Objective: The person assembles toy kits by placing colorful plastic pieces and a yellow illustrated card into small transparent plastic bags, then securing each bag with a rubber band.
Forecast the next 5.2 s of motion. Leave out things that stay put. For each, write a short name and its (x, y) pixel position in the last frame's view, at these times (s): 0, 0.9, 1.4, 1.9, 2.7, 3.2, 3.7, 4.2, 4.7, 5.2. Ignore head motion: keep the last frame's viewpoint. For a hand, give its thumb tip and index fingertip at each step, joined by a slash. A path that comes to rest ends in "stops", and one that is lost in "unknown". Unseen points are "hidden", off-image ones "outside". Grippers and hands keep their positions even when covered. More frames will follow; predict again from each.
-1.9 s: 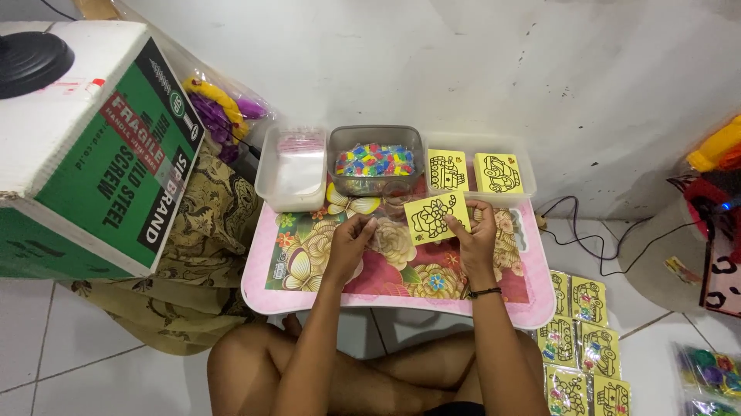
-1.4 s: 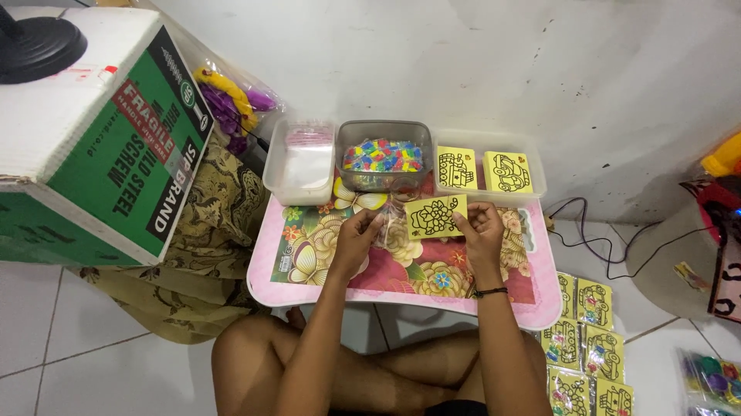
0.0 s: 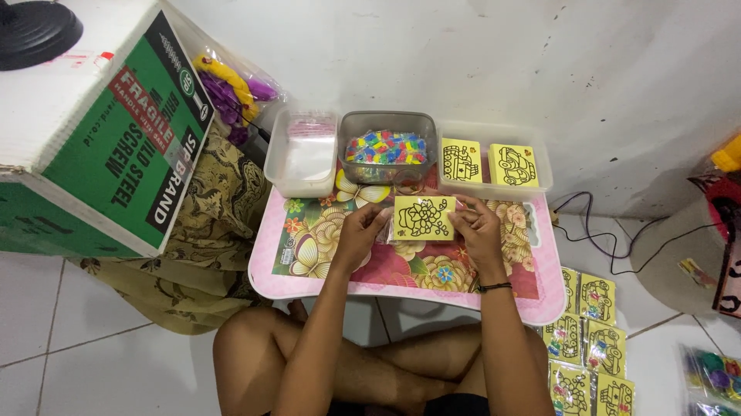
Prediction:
yellow card with flower drawing: (424, 217) (417, 218) (416, 218) (416, 218) (410, 221) (407, 222) (402, 225) (397, 224) stops
small transparent plastic bag: (421, 220) (425, 218) (427, 218) (425, 218) (424, 219) (423, 221) (426, 221) (432, 223) (435, 225) (440, 223)
left hand: (389, 212)/(392, 220) (395, 224)/(389, 212) (394, 224)/(389, 212) (395, 223)/(388, 213) (398, 225)/(392, 211) (398, 227)/(393, 207) stops
right hand: (450, 213)/(457, 195) (460, 209)/(473, 193) (474, 204)/(465, 200) (451, 211)/(449, 212) (447, 216)/(441, 218) (446, 217)/(440, 221) (444, 218)/(434, 219) (438, 225)/(429, 223) (446, 221)/(438, 227) (466, 211)/(464, 222)

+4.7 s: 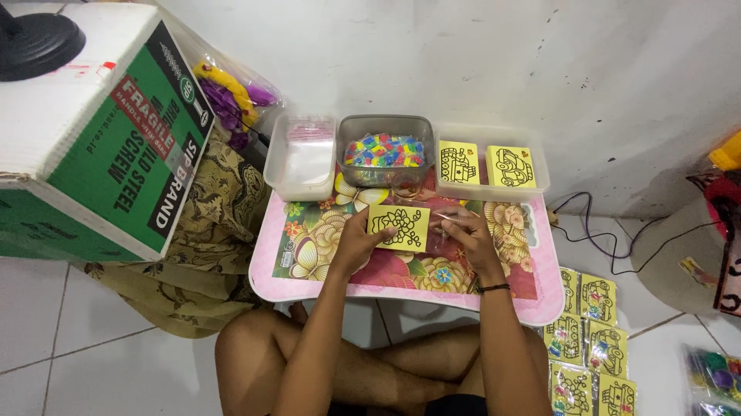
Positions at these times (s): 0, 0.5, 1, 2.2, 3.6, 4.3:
yellow card with flower drawing: (398, 228) (394, 227) (379, 222) (360, 201) (383, 225) (390, 237)
small transparent plastic bag: (433, 226) (438, 225) (435, 211) (406, 186) (431, 222) (430, 222)
left hand: (397, 234)/(392, 217) (394, 232)/(389, 217) (381, 227)/(371, 214) (355, 208)/(352, 200) (379, 228)/(372, 220) (384, 233)/(381, 233)
right hand: (444, 222)/(436, 229) (464, 213)/(462, 223) (471, 197)/(466, 207) (391, 160)/(400, 156) (431, 223)/(437, 216) (415, 229)/(428, 207)

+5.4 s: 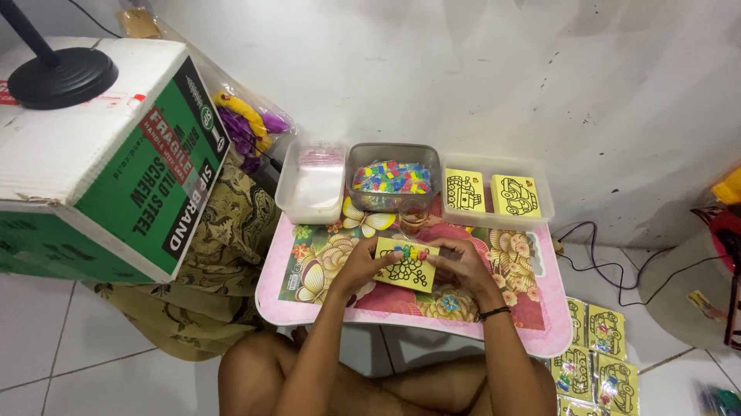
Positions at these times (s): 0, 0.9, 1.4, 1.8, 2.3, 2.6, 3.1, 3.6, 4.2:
yellow card with flower drawing: (406, 265) (406, 262) (410, 263) (412, 263) (411, 263) (406, 256) (401, 255) (400, 254) (381, 236)
small transparent plastic bag: (442, 261) (442, 261) (445, 262) (441, 263) (440, 263) (433, 257) (430, 256) (427, 253) (415, 228)
small packet of colorful pieces: (410, 253) (398, 245) (401, 244) (402, 246) (403, 246) (398, 239) (393, 238) (391, 237) (365, 225)
left hand: (400, 256)/(396, 251) (396, 253)/(399, 253) (396, 252)/(399, 256) (397, 255)/(402, 255) (393, 256)/(400, 253) (390, 249)/(398, 244) (389, 246)/(393, 247) (387, 244)/(393, 246) (367, 232)/(372, 234)
right hand: (425, 258)/(422, 251) (413, 249)/(418, 244) (417, 247)/(422, 246) (417, 253)/(420, 245) (415, 252)/(420, 247) (429, 246)/(431, 250) (422, 250)/(427, 253) (420, 247)/(426, 254) (435, 246)/(441, 217)

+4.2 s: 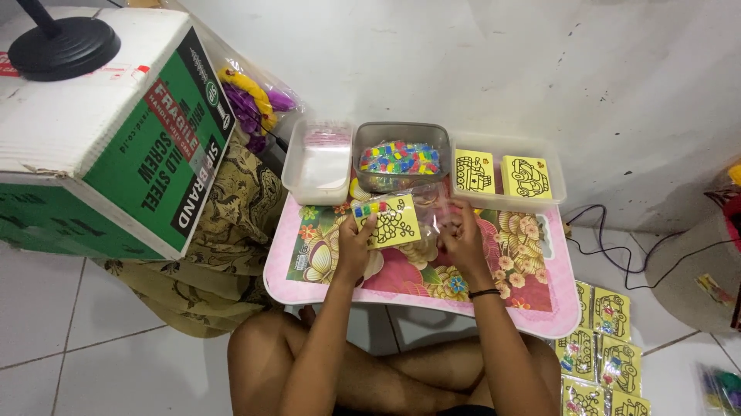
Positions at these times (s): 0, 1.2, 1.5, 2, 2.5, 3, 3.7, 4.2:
yellow card with flower drawing: (387, 221) (387, 220) (388, 220) (387, 221) (388, 220) (388, 220) (389, 223) (401, 236)
small transparent plastic bag: (421, 213) (416, 211) (417, 210) (417, 212) (418, 211) (420, 211) (421, 216) (432, 235)
small packet of colorful pieces: (370, 209) (369, 209) (371, 209) (371, 209) (371, 209) (371, 209) (372, 210) (390, 220)
left hand: (373, 216)/(378, 218) (372, 214)/(377, 217) (373, 215)/(377, 216) (373, 215)/(377, 217) (374, 214)/(377, 218) (374, 214)/(377, 218) (374, 217)/(377, 220) (389, 224)/(390, 230)
right hand: (441, 231)/(449, 202) (419, 216)/(420, 207) (417, 215)/(422, 224) (426, 217)/(430, 227) (431, 214)/(432, 204) (435, 211)/(436, 203) (454, 215)/(452, 212) (420, 235)/(425, 224)

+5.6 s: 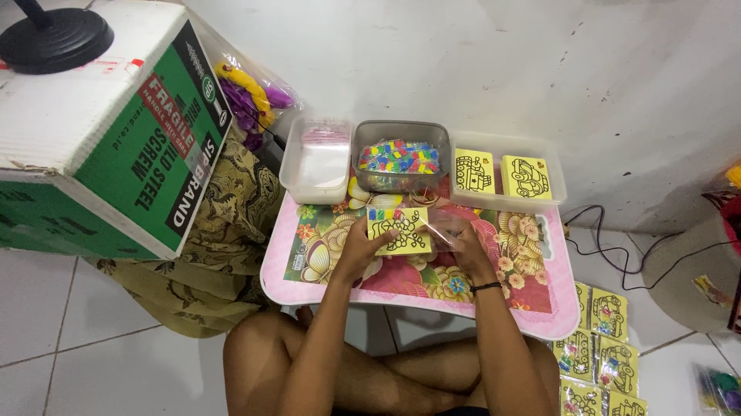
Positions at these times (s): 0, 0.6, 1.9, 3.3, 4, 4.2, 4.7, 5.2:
yellow card with flower drawing: (398, 230) (395, 224) (408, 220) (398, 217) (397, 217) (398, 216) (406, 232) (413, 243)
small transparent plastic bag: (427, 230) (429, 220) (407, 207) (396, 207) (394, 208) (394, 208) (407, 222) (414, 233)
small packet of colorful pieces: (386, 215) (378, 211) (403, 231) (396, 229) (399, 227) (399, 226) (403, 247) (409, 257)
left hand: (397, 232)/(390, 223) (395, 228)/(388, 219) (392, 230)/(390, 217) (396, 232)/(386, 205) (399, 236)/(390, 208) (399, 236)/(390, 208) (389, 228)/(395, 216) (393, 226)/(399, 232)
right hand: (429, 226)/(423, 229) (435, 233)/(433, 237) (428, 237)/(424, 229) (422, 245)/(418, 213) (420, 240)/(419, 214) (419, 240)/(419, 215) (426, 232)/(426, 241) (426, 227)/(434, 241)

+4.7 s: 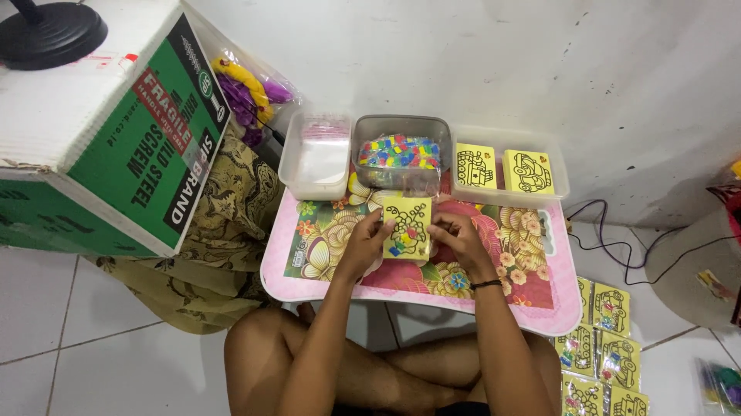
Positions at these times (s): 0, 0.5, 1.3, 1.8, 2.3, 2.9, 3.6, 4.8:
yellow card with flower drawing: (406, 228) (413, 239) (413, 248) (414, 249) (417, 247) (417, 247) (413, 243) (411, 240)
small transparent plastic bag: (408, 217) (414, 228) (413, 238) (414, 242) (418, 243) (417, 245) (413, 242) (411, 239)
small packet of colorful pieces: (403, 243) (409, 253) (412, 264) (412, 265) (417, 263) (418, 262) (416, 258) (413, 255)
left hand: (389, 223)/(395, 211) (393, 221)/(399, 227) (390, 222)/(379, 204) (393, 223)/(394, 211) (393, 221)/(395, 222) (392, 219)/(393, 226) (385, 214)/(392, 222) (386, 216)/(390, 220)
right hand: (427, 227)/(426, 236) (427, 222)/(435, 236) (429, 224)/(447, 187) (427, 225)/(425, 220) (431, 222)/(430, 221) (437, 212)/(439, 233) (434, 211)/(430, 224) (436, 218)/(433, 221)

